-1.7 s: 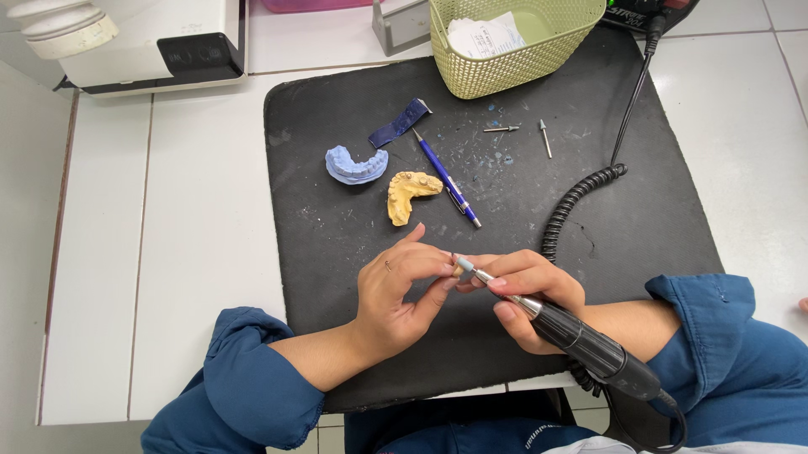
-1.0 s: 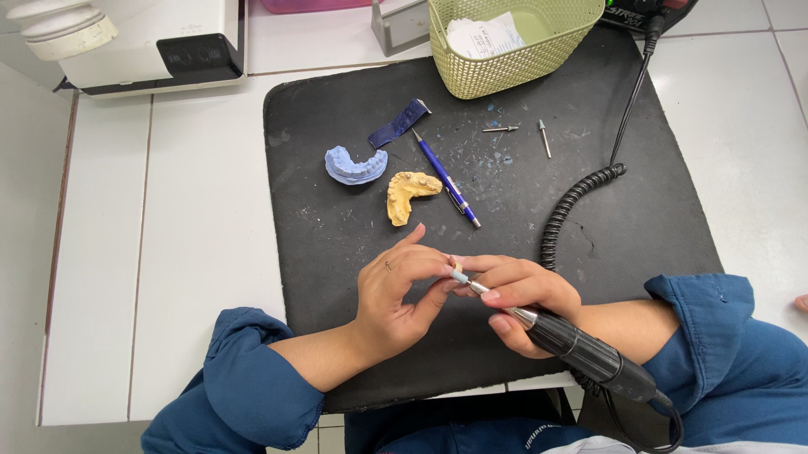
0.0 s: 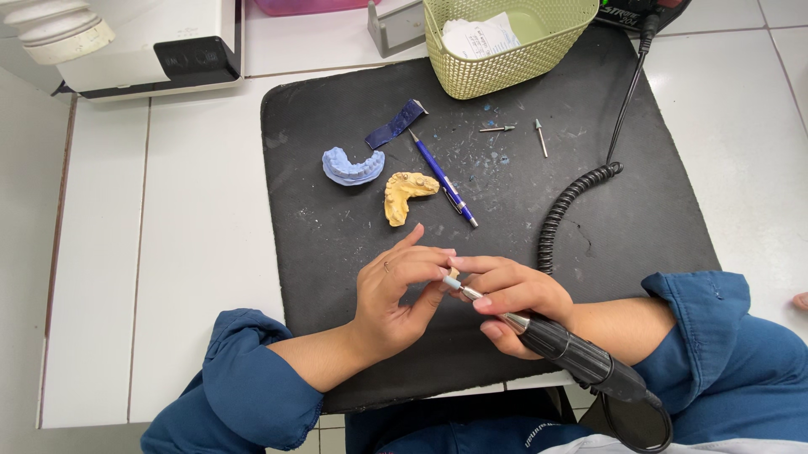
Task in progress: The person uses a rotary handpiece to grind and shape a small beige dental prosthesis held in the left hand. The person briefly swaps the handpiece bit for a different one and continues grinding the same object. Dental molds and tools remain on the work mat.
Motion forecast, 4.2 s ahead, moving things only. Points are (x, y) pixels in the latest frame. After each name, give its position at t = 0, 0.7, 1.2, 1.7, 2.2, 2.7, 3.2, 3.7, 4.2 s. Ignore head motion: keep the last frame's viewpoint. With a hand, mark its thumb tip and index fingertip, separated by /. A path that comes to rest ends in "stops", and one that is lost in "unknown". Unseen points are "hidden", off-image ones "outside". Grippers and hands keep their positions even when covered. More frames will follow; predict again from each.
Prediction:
black and silver rotary handpiece: (553, 342) (553, 342) (553, 341) (559, 323) (553, 344) (544, 344) (544, 354) (550, 323) (546, 321)
small beige dental prosthesis: (452, 272) (452, 271) (453, 271) (454, 271) (450, 268) (448, 263) (451, 254) (454, 279) (454, 273)
right hand: (486, 319)/(485, 300) (488, 320)/(485, 297) (487, 318)/(486, 299) (495, 294)/(495, 269) (484, 320)/(488, 299) (478, 314)/(479, 294) (477, 327)/(480, 306) (489, 295)/(494, 273) (480, 289)/(489, 274)

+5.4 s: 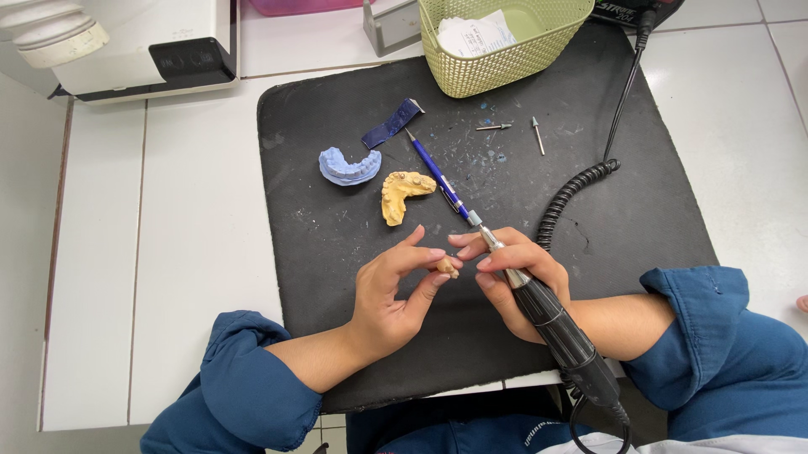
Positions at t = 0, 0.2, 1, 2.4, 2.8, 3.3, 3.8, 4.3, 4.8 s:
black and silver rotary handpiece: (542, 309) (543, 308) (550, 305) (575, 318) (579, 315) (583, 321) (578, 320) (572, 315) (569, 309)
left hand: (445, 276)/(438, 259) (445, 275)/(446, 267) (447, 276)/(435, 259) (454, 288)/(452, 277) (456, 279)/(458, 264) (463, 282)/(460, 262) (461, 283)/(455, 265) (451, 275)/(449, 257) (446, 271)/(444, 257)
right hand: (480, 279)/(485, 264) (479, 276)/(483, 265) (484, 271)/(490, 259) (503, 277)/(508, 269) (515, 288)/(506, 264) (514, 299)/(507, 279) (512, 301)/(521, 276) (503, 292)/(512, 269) (508, 286)/(509, 267)

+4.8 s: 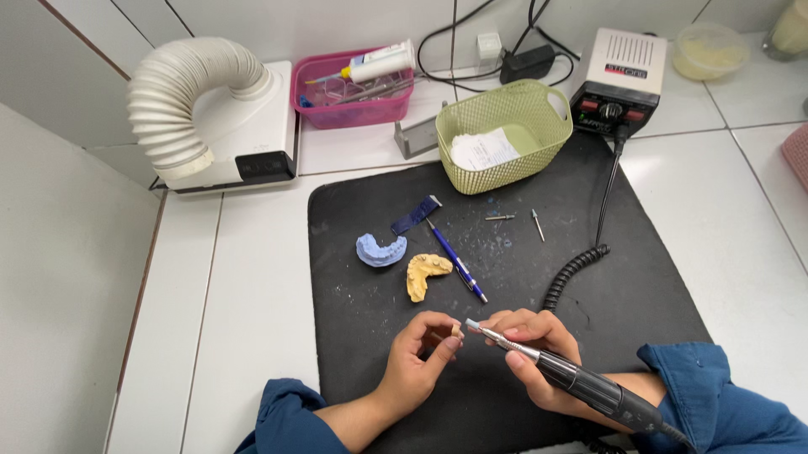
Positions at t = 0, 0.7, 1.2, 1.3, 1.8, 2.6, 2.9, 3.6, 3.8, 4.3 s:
small beige dental prosthesis: (456, 332) (466, 322) stops
left hand: (457, 340)/(455, 327) (464, 331)/(465, 313) (465, 330)/(469, 313) (466, 329)/(469, 312) (469, 332)/(470, 316) stops
right hand: (511, 354)/(510, 336) (509, 348)/(516, 331) (517, 345)/(523, 324) (516, 346)/(521, 325) (511, 349)/(513, 327) (513, 352)/(516, 331) stops

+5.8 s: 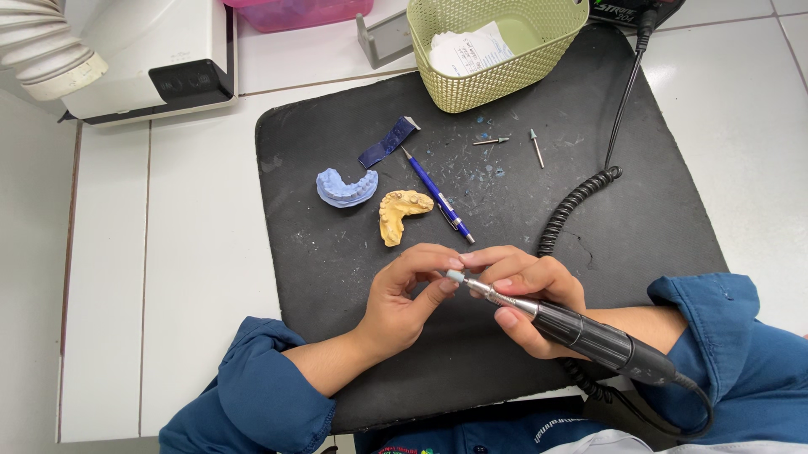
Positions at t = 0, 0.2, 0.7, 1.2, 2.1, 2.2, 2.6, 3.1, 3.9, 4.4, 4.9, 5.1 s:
black and silver rotary handpiece: (564, 327) (564, 324) (568, 317) (563, 332) (570, 301) (570, 298) (571, 298) (575, 293) (576, 290) (574, 307) (567, 310) (566, 308)
left hand: (452, 286)/(456, 266) (452, 285)/(456, 267) (450, 284)/(457, 265) (445, 274)/(460, 266) (448, 274)/(466, 282) (447, 273)/(465, 284) (444, 273)/(462, 286) (447, 276)/(465, 293) (448, 277)/(464, 288) (449, 276)/(460, 268) (450, 280)/(459, 275) (451, 281)/(458, 276)
right hand: (500, 313)/(504, 287) (501, 313)/(505, 287) (506, 295)/(511, 271) (502, 313)/(512, 284) (510, 285)/(509, 265) (511, 283)/(508, 265) (511, 288)/(504, 272) (516, 285)/(508, 272) (518, 278)/(512, 265) (514, 284)/(516, 262) (505, 291)/(504, 270) (504, 291)/(504, 270)

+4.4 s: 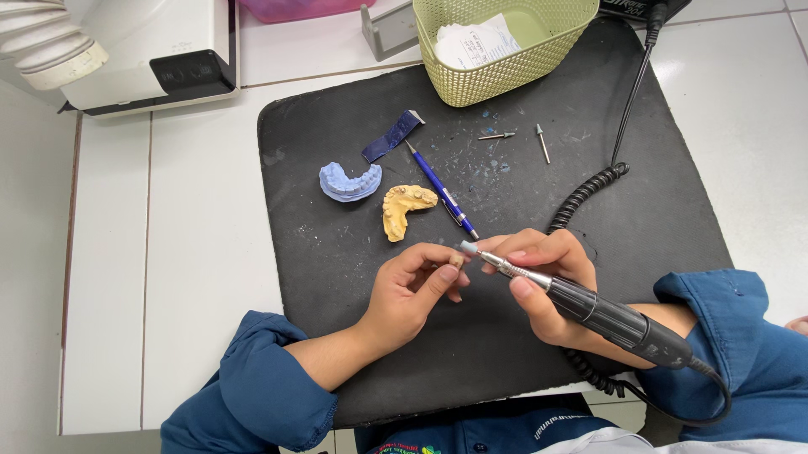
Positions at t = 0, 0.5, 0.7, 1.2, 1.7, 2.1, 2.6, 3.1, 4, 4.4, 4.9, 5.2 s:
black and silver rotary handpiece: (578, 304) (571, 308) (571, 306) (576, 304) (579, 310) (579, 313) (571, 324) (573, 326) (575, 297) (575, 311) (581, 318) (582, 319)
left hand: (452, 272)/(463, 264) (453, 276)/(462, 271) (453, 277)/(461, 272) (453, 276)/(463, 269) (456, 283)/(463, 267) (460, 287)/(459, 262) (461, 289)/(458, 266) (460, 288)/(457, 265) (446, 265)/(455, 240) (441, 255)/(439, 245) (445, 268)/(451, 252) (456, 285)/(455, 266)
right hand: (518, 281)/(520, 259) (508, 288)/(508, 266) (508, 288)/(508, 266) (516, 283)/(516, 263) (519, 291)/(520, 266) (516, 296)/(518, 272) (508, 309)/(510, 285) (509, 309)/(510, 285) (515, 276)/(517, 254) (516, 287)/(519, 263) (518, 298)/(519, 271) (519, 302)/(521, 274)

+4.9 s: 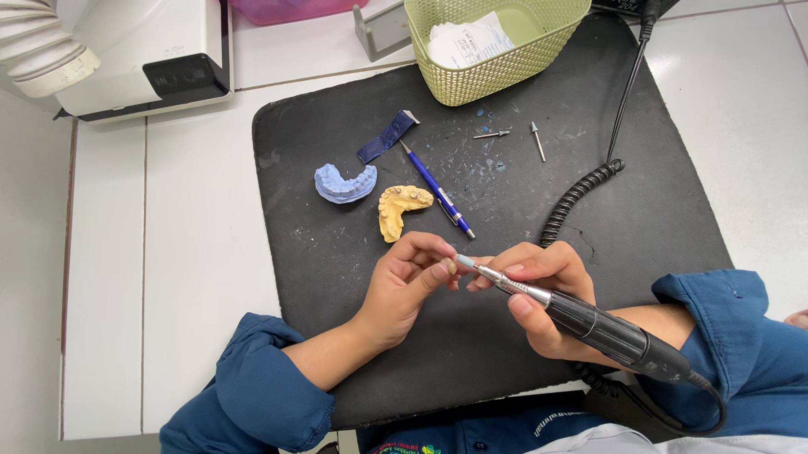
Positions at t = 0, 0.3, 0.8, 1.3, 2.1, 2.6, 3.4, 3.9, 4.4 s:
left hand: (442, 269)/(448, 253) (453, 286)/(452, 267) (455, 290)/(452, 273) (456, 289)/(453, 275) (455, 287)/(453, 275) (454, 287)/(454, 273) (453, 285)/(453, 269) (453, 283)/(452, 268) (454, 281)/(447, 265)
right hand: (515, 299)/(516, 272) (516, 303)/(518, 275) (508, 310)/(508, 285) (506, 309)/(507, 285) (506, 310)/(508, 286) (505, 311)/(507, 286) (503, 311)/(507, 287) (502, 311)/(504, 287) (512, 291)/(514, 267)

